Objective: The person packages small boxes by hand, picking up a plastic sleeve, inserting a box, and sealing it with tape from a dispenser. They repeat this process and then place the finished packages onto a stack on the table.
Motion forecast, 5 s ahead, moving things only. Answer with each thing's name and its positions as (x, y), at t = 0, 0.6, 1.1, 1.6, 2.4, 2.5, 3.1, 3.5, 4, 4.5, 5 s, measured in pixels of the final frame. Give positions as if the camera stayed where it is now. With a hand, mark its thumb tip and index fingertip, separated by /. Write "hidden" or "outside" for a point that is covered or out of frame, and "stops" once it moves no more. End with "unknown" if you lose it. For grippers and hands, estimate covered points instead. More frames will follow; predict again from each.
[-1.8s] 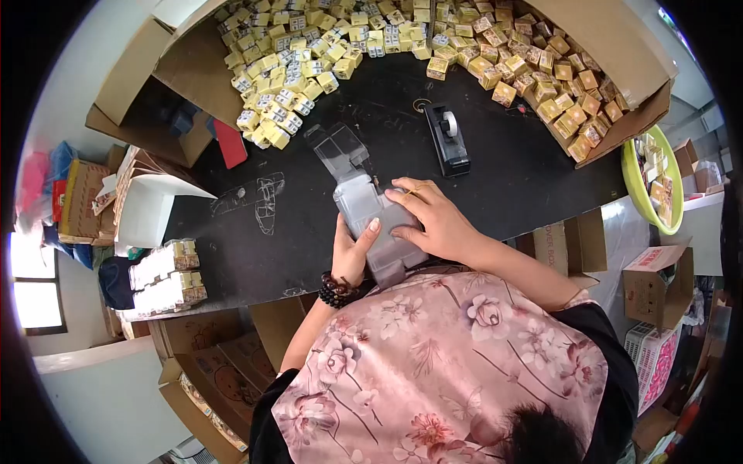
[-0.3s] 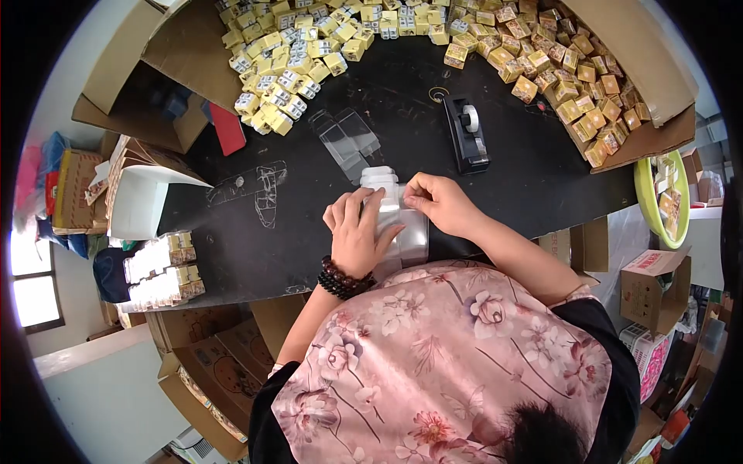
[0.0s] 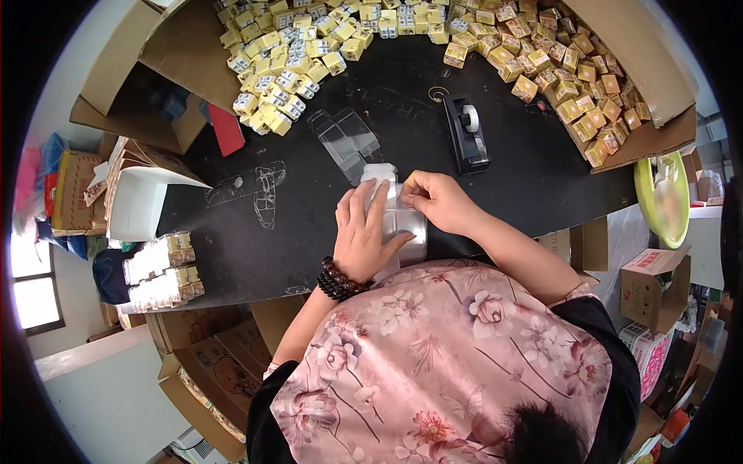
stack of clear plastic sleeves: (391, 218) (391, 218) (379, 218) (408, 211) (403, 211) (402, 211) (398, 212) (345, 134) stops
left hand: (403, 231)/(386, 185) (383, 212)/(364, 204) (367, 215)/(387, 199) (377, 220)/(393, 213) (398, 243)/(394, 205) (395, 242)/(389, 196) (402, 229)/(354, 192) (335, 124)/(334, 130) (334, 127)/(311, 116) (482, 244)/(483, 239) (325, 140)/(308, 139)
right hand: (404, 199)/(405, 199) (412, 210)/(417, 192) (431, 189)/(414, 174) (418, 210)/(404, 193) (419, 234)/(394, 178) (413, 231)/(392, 183) (397, 236)/(399, 190) (345, 142)/(355, 128) (375, 117)/(388, 103) (487, 261)/(493, 253) (578, 250)/(577, 250)

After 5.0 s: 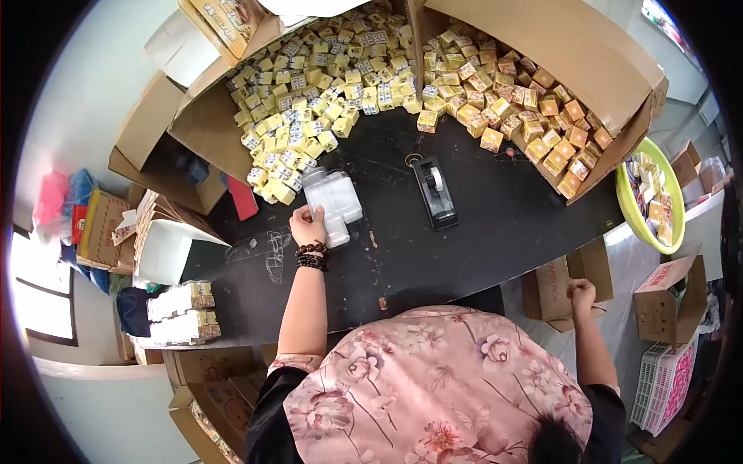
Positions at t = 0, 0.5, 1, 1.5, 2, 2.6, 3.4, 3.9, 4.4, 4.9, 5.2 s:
clear plastic sleeve: hidden (397, 219) (386, 282) (390, 277) (386, 282) (381, 249) (375, 252) (376, 247) (390, 238) (395, 272) (400, 270)
small orange-yellow box: (491, 140) (491, 140) (491, 140) (491, 140) (484, 151) (424, 244) (408, 247) (393, 244) (392, 247) (398, 259) (402, 259)
left hand: (321, 208)/(308, 208) (390, 245)/(366, 217) (378, 291)/(377, 286) (378, 296)/(374, 299) (372, 299)/(377, 299) (376, 267)/(369, 245) (373, 268)/(363, 249) (378, 268)/(367, 252) (372, 268)/(364, 249) (395, 268)/(379, 243) (402, 269)/(385, 239)
right hand: (570, 284)/(570, 283) (432, 232)/(422, 222) (390, 281)/(384, 280) (425, 212)/(430, 195) (480, 158)/(492, 136) (423, 254)/(422, 222) (411, 255)/(407, 228) (400, 254)/(395, 235) (402, 254)/(404, 227) (407, 249)/(409, 244) (406, 247)/(403, 246)

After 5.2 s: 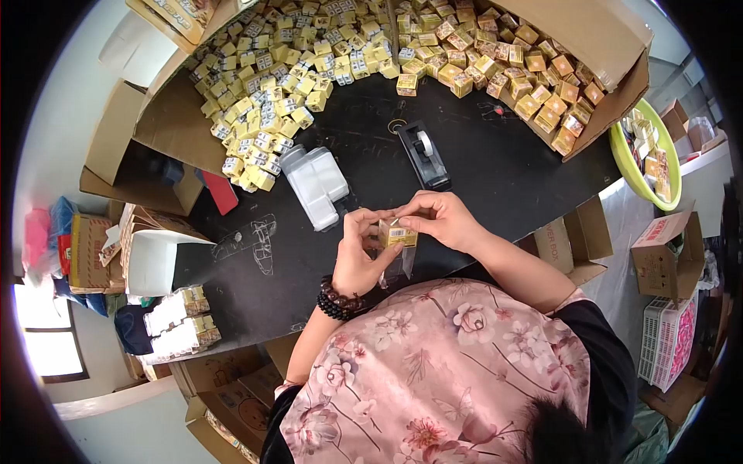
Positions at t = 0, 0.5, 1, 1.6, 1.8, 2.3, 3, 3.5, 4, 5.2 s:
clear plastic sleeve: (398, 247) (409, 246) (423, 230) (421, 216) (414, 210) (339, 258) (290, 273) (286, 267) (291, 268) (360, 223)
small orange-yellow box: (399, 234) (418, 228) (438, 207) (432, 204) (424, 206) (307, 249) (269, 261) (261, 253) (265, 261) (341, 242)
left hand: (400, 246)/(378, 215) (409, 240)/(406, 215) (429, 215)/(429, 198) (419, 217)/(422, 200) (418, 227)/(424, 215) (318, 259)/(305, 255) (277, 277)/(274, 272) (273, 268)/(268, 259) (276, 273)/(267, 260) (364, 247)/(328, 215)
right hand: (402, 221)/(398, 220) (429, 221)/(421, 221) (448, 170)/(446, 172) (445, 205)/(441, 210) (436, 210)/(434, 216) (341, 160)/(347, 145) (261, 73)/(259, 54) (291, 51)/(296, 36) (343, 64)/(335, 50) (371, 215)/(379, 200)

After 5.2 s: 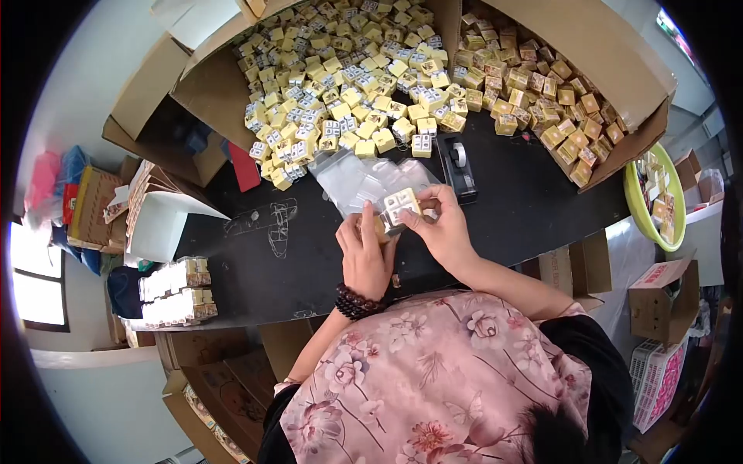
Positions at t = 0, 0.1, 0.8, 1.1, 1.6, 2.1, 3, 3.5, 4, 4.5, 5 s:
clear plastic sleeve: (391, 217) (397, 218) (406, 243) (404, 253) (412, 258) (424, 266) (451, 219) (429, 205) (431, 209) (419, 236) (267, 278)
small orange-yellow box: (382, 226) (386, 231) (409, 258) (411, 270) (413, 276) (423, 279) (450, 233) (436, 221) (440, 226) (425, 253) (276, 289)
small pale yellow and white box: (402, 206) (402, 212) (406, 241) (401, 247) (409, 250) (424, 261) (452, 211) (423, 192) (430, 204) (415, 227) (265, 274)
left hand: (389, 241)/(363, 203) (392, 242)/(370, 204) (409, 269)/(406, 226) (383, 230)/(408, 224) (415, 262)/(416, 233) (417, 234)/(435, 233) (448, 195)/(454, 186) (400, 170)/(437, 171) (434, 212)/(421, 170) (403, 220)/(416, 202) (273, 272)/(247, 266)
right hand: (405, 209)/(414, 198) (405, 223)/(410, 215) (408, 236)/(406, 228) (410, 242)/(405, 229) (411, 242)/(409, 234) (434, 253)/(428, 247) (474, 206)/(473, 209) (485, 220)/(484, 222) (452, 216)/(453, 221) (418, 230)/(442, 239) (413, 199)/(424, 161)

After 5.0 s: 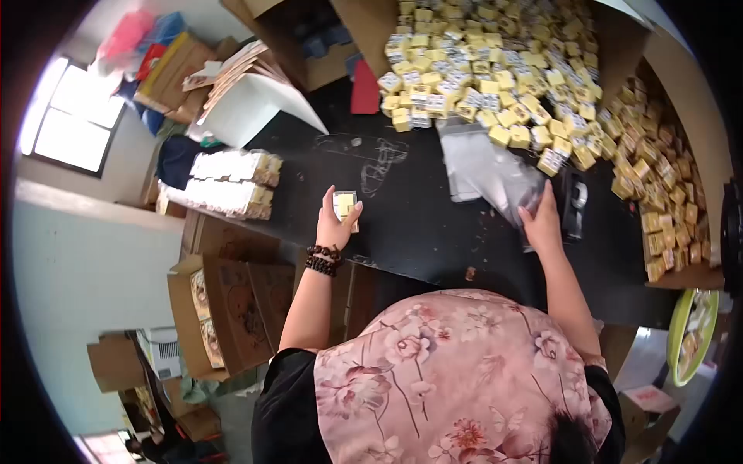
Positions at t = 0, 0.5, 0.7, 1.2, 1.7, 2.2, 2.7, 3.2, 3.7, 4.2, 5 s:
clear plastic sleeve: (345, 209) (286, 170) stops
small pale yellow and white box: (345, 204) (288, 167) stops
clear plastic sleeve: hidden hidden hidden hidden (511, 201) (519, 232) (513, 264) (505, 255) (512, 213) (505, 219) (516, 218)
small orange-yellow box: (622, 188) (622, 188) (622, 188) (622, 188) (622, 188) (622, 188) (622, 188) (616, 179) (527, 252) (552, 225) (545, 223)
left hand: (357, 207)/(330, 188) (293, 172)/(274, 163) (322, 161)/(300, 149) (472, 168)/(439, 146) (499, 192)/(497, 161) (509, 233)/(509, 209) (506, 289)/(499, 280) (486, 263)/(501, 241) (525, 239)/(519, 179) (507, 233)/(519, 209) (511, 235)/(525, 218)
right hand: (523, 207)/(549, 179) (517, 203)/(549, 176) (522, 200)/(550, 179) (512, 198)/(537, 182) (526, 176)/(533, 175) (539, 231)/(538, 229) (507, 287)/(501, 252) (616, 181)/(624, 174) (542, 266)/(550, 243) (558, 243)/(559, 203) (553, 242)/(567, 200)

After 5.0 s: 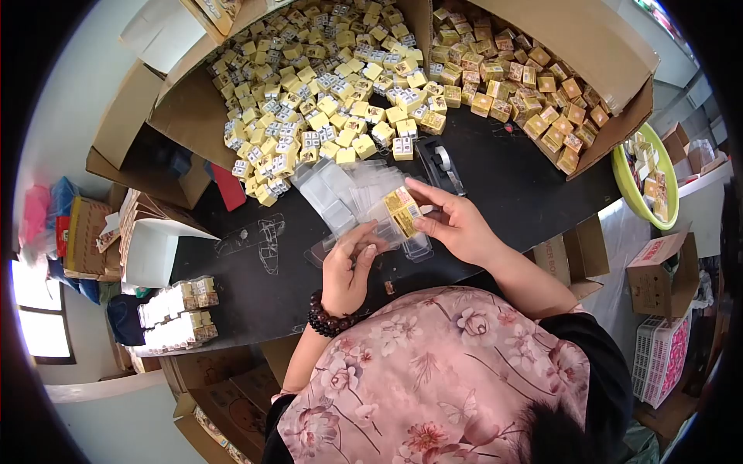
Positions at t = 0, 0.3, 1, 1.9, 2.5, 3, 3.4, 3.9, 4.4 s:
clear plastic sleeve: (366, 230) (369, 229) (382, 244) (397, 251) (443, 239) (480, 237) (469, 240) (480, 209) (434, 233)
small orange-yellow box: (403, 212) (394, 213) (379, 231) (399, 238) (453, 220) (492, 220) (481, 222) (483, 205) (428, 221)
black tape dispenser: (441, 168) (441, 168) (441, 168) (441, 168) (443, 166) (490, 162) stops
left hand: (370, 246)/(373, 224) (375, 247)/(376, 232) (378, 252)/(365, 218) (398, 249)/(388, 216) (449, 226)/(450, 209) (488, 224)/(494, 206) (478, 229)/(483, 211) (476, 225)/(487, 209) (431, 234)/(431, 203)
right hand: (416, 224)/(406, 180) (405, 226)/(395, 193) (398, 240)/(384, 218) (407, 223)/(397, 221) (465, 189)/(461, 187) (505, 180)/(502, 182) (496, 207)/(496, 207) (502, 215)/(497, 219) (437, 220)/(452, 217)

